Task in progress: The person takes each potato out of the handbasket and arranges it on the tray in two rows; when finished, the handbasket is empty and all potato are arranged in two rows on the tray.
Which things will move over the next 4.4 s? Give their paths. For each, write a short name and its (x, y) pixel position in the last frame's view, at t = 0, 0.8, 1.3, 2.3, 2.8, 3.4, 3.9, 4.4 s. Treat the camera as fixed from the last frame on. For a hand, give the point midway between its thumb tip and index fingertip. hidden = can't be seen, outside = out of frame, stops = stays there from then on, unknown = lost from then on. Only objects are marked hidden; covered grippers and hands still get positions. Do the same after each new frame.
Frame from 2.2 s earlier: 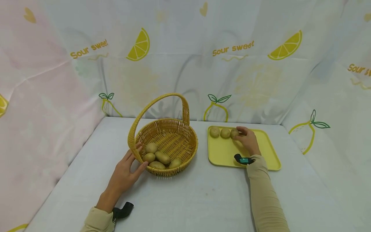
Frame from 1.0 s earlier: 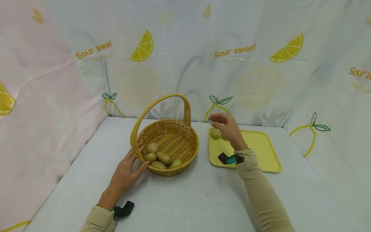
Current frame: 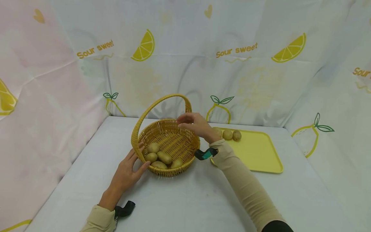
light brown potato: (153, 148) (153, 148) (153, 148) (153, 147) (154, 146) (154, 142) (154, 139) (156, 136)
right hand: (174, 123) (156, 131) (151, 138) (149, 146) (149, 146) (148, 142) (148, 140) (150, 138)

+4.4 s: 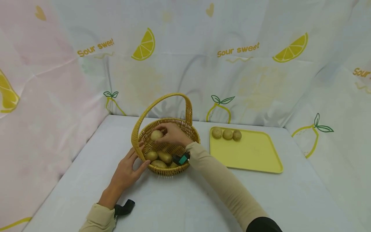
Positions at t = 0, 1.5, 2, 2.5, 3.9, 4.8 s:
light brown potato: (157, 135) (167, 133) (172, 132) (178, 132) (195, 132) (220, 123)
right hand: (151, 137) (161, 133) (166, 132) (173, 133) (191, 132) (216, 122)

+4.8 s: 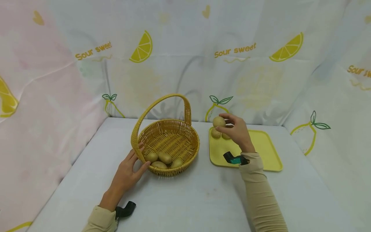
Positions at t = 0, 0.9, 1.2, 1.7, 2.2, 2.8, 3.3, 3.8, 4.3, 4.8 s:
light brown potato: (219, 122) (233, 122) (238, 125) (244, 128) (246, 131) (246, 135) stops
right hand: (215, 122) (230, 121) (234, 123) (240, 125) (242, 130) (243, 134) (243, 134) (243, 134) (244, 130) (236, 123)

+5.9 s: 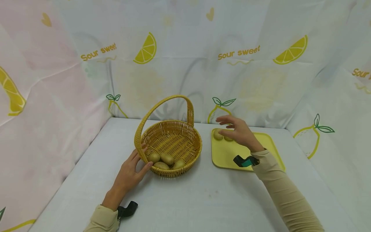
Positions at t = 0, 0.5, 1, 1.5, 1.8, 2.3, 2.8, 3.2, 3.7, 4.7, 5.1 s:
oblong light brown potato: (167, 159) (167, 159) (167, 159) (167, 159) (167, 159) (167, 159) (167, 159) (166, 158) (168, 158) (168, 148) (172, 143)
right hand: (215, 126) (202, 128) (190, 132) (179, 139) (170, 141) (161, 142) (160, 147) (160, 157) (161, 158) (162, 148) (166, 144)

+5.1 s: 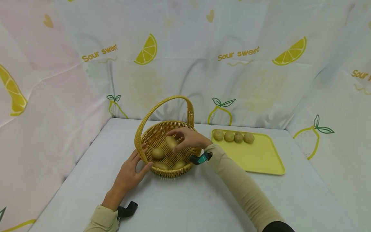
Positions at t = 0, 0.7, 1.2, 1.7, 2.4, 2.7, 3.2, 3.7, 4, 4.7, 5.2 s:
oblong light brown potato: (172, 143) (179, 141) (186, 140) (195, 140) (207, 141) (211, 141) (216, 142) (219, 146) (218, 148) stops
right hand: (166, 144) (173, 141) (181, 140) (189, 140) (201, 142) (206, 142) (211, 141) (214, 145) (214, 146) stops

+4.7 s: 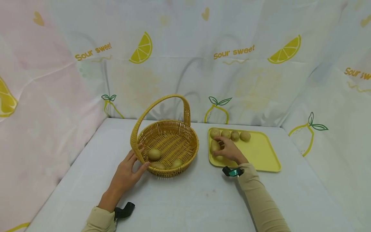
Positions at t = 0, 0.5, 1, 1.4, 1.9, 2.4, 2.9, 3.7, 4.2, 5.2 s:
right hand: (210, 147) (210, 147) (210, 141) (198, 133) (182, 128) (164, 133) (156, 138) (150, 151) (151, 156) (152, 153)

